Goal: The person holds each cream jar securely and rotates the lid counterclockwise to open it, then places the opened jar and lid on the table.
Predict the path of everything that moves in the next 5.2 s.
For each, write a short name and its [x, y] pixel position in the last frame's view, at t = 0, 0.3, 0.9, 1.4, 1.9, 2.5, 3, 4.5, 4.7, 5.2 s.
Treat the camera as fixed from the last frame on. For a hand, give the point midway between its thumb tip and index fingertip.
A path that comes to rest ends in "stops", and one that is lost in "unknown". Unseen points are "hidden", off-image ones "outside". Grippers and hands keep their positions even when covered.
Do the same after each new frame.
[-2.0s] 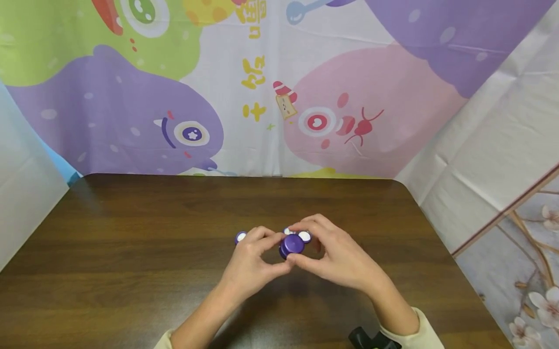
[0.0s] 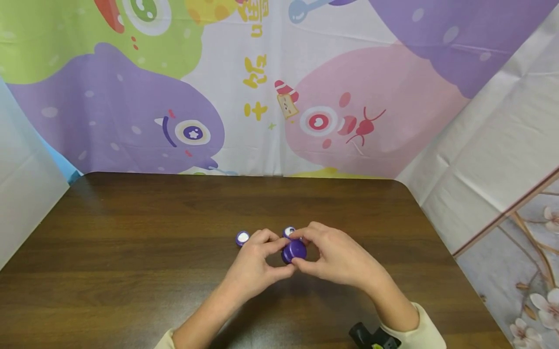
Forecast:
purple jar lid with white lining: [297, 250] [298, 252] [308, 249] [314, 252] [311, 258] [309, 259] stops
left hand: [290, 250] [290, 250] [288, 250] [287, 256] [290, 258] [288, 260] [289, 261] [244, 266] [247, 268] [251, 269]
right hand: [289, 248] [293, 249] [303, 247] [310, 250] [308, 255] [306, 257] [306, 255] [256, 261] [254, 262] [253, 265]

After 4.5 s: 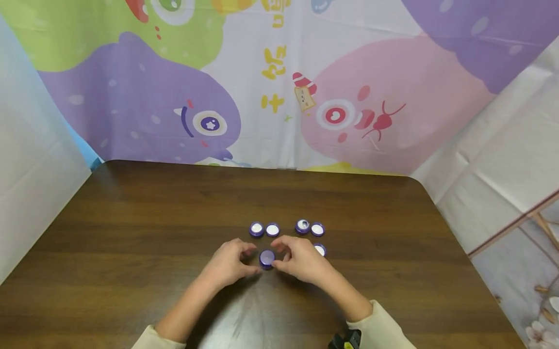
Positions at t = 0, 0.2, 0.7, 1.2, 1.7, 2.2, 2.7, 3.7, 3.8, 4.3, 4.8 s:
small purple cream jar: [266, 263] [267, 263] [268, 262] [271, 249] [278, 247] [283, 241] [284, 243] [291, 248] [290, 248] [286, 245] [285, 248]
purple jar lid: [266, 257] [267, 257] [268, 257] [275, 243] [283, 243] [288, 237] [289, 239] [296, 243] [296, 243] stops
left hand: [257, 257] [261, 258] [264, 260] [271, 248] [277, 245] [281, 240] [285, 240] [292, 243] [291, 245] [287, 242] [286, 245]
right hand: [270, 252] [268, 253] [267, 256] [272, 244] [278, 244] [282, 238] [280, 237] [292, 245] [290, 245] [285, 239] [283, 241]

